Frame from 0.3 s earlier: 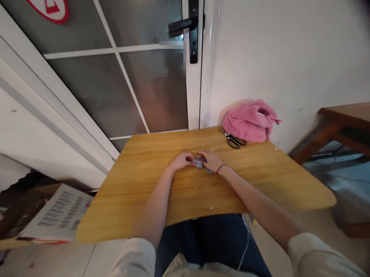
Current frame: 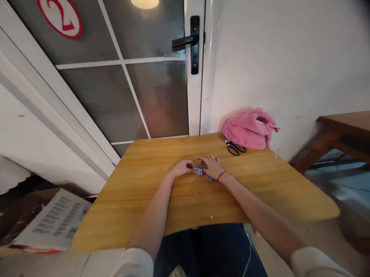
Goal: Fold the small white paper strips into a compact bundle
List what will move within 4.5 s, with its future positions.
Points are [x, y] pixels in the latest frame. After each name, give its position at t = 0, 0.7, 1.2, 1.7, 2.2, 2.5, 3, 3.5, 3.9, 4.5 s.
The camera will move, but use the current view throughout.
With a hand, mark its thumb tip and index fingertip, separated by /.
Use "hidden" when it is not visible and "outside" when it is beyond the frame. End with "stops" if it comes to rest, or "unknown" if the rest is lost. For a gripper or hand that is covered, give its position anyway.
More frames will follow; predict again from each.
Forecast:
left hand: [197, 169]/[198, 166] [197, 168]/[198, 165] [197, 172]/[193, 169] [197, 171]/[194, 169] [197, 167]/[192, 163] [198, 168]/[194, 163] [198, 170]/[194, 166] [199, 170]/[193, 166] [201, 168]/[194, 166] [195, 163]/[191, 161]
right hand: [202, 167]/[197, 160] [200, 168]/[196, 161] [200, 169]/[196, 159] [196, 170]/[194, 153] [204, 161]/[200, 151] [207, 172]/[204, 159] [207, 169]/[201, 159] [202, 160]/[202, 157] [201, 166]/[195, 161] [199, 167]/[197, 156]

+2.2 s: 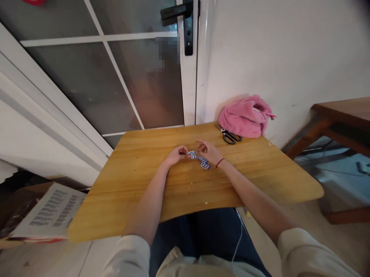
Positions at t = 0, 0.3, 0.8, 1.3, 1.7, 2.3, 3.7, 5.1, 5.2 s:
left hand: [192, 157]/[187, 153] [193, 158]/[190, 153] [193, 159]/[189, 156] [194, 159]/[189, 156] [196, 158]/[190, 156] [190, 153]/[186, 151] [195, 158]/[194, 155] [194, 147]/[196, 146] [197, 150]/[196, 150]
right hand: [199, 151]/[196, 141] [203, 161]/[200, 149] [202, 158]/[196, 148] [198, 150]/[197, 147] [196, 156]/[190, 151] [195, 156]/[193, 146] [205, 167]/[196, 158] [197, 151]/[194, 151] [196, 151]/[192, 152]

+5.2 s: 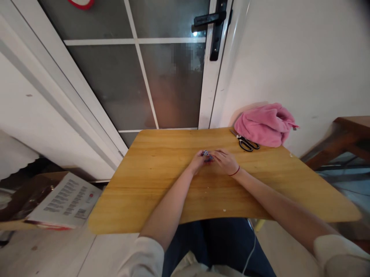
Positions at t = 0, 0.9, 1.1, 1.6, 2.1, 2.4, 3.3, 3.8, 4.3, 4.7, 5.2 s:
small patterned white paper pieces: [207, 155] [208, 159] [210, 157] [218, 158] [219, 159] [218, 156] [226, 158] [220, 161] stops
left hand: [212, 154]/[211, 153] [209, 156]/[211, 155] [210, 155]/[211, 154] [216, 159]/[223, 155] [218, 161]/[224, 156] [218, 158]/[222, 153] [226, 163]/[231, 154] [225, 170]/[225, 156] [224, 168]/[223, 159] stops
right hand: [212, 155]/[207, 155] [213, 163]/[212, 164] [217, 157]/[217, 155] [217, 151]/[216, 155] [217, 153]/[217, 153] [218, 149]/[216, 155] [222, 148]/[220, 151] [215, 152]/[213, 158] stops

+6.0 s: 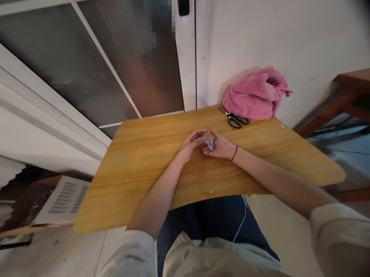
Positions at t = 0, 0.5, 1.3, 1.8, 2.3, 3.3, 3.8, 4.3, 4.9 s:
small patterned white paper pieces: [209, 143] [211, 143] [208, 142] [209, 142] [209, 144] [207, 145] [208, 145] [202, 148] [201, 152]
left hand: [205, 137]/[206, 131] [209, 147]/[208, 136] [213, 147]/[212, 136] [206, 141]/[205, 135] [204, 137]/[206, 139] [211, 146]/[210, 139] [209, 150]/[209, 141] unknown
right hand: [208, 130]/[205, 138] [209, 132]/[203, 137] [207, 132]/[198, 136] [208, 132]/[202, 135] [208, 132]/[203, 136] [204, 134]/[201, 139] [205, 134]/[203, 138] [201, 137]/[192, 143] [199, 140]/[193, 146]

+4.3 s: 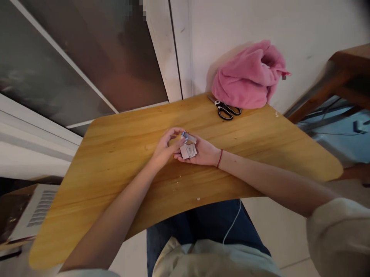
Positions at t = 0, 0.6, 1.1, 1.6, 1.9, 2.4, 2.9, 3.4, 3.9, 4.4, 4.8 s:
small patterned white paper pieces: [188, 147] [185, 154] [186, 155] [187, 154] [187, 155] [186, 156] [186, 155] [187, 155] [185, 158] [185, 156] [184, 154]
right hand: [187, 134]/[175, 143] [184, 138]/[175, 147] [183, 139]/[171, 149] [184, 138]/[172, 146] [184, 139]/[171, 147] [182, 141]/[171, 147] [184, 141]/[171, 149] [184, 140]/[171, 149] [183, 139]/[173, 150] [182, 141]/[178, 149] [184, 140]/[175, 150]

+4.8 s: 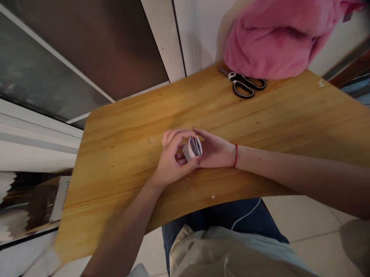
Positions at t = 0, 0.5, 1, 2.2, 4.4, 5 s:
left hand: [199, 154]/[196, 139] [192, 158]/[191, 141] [195, 158]/[191, 142] [191, 151]/[186, 134] [202, 159]/[197, 141] [196, 150]/[194, 139]
right hand: [191, 130]/[181, 145] [192, 128]/[174, 142] stops

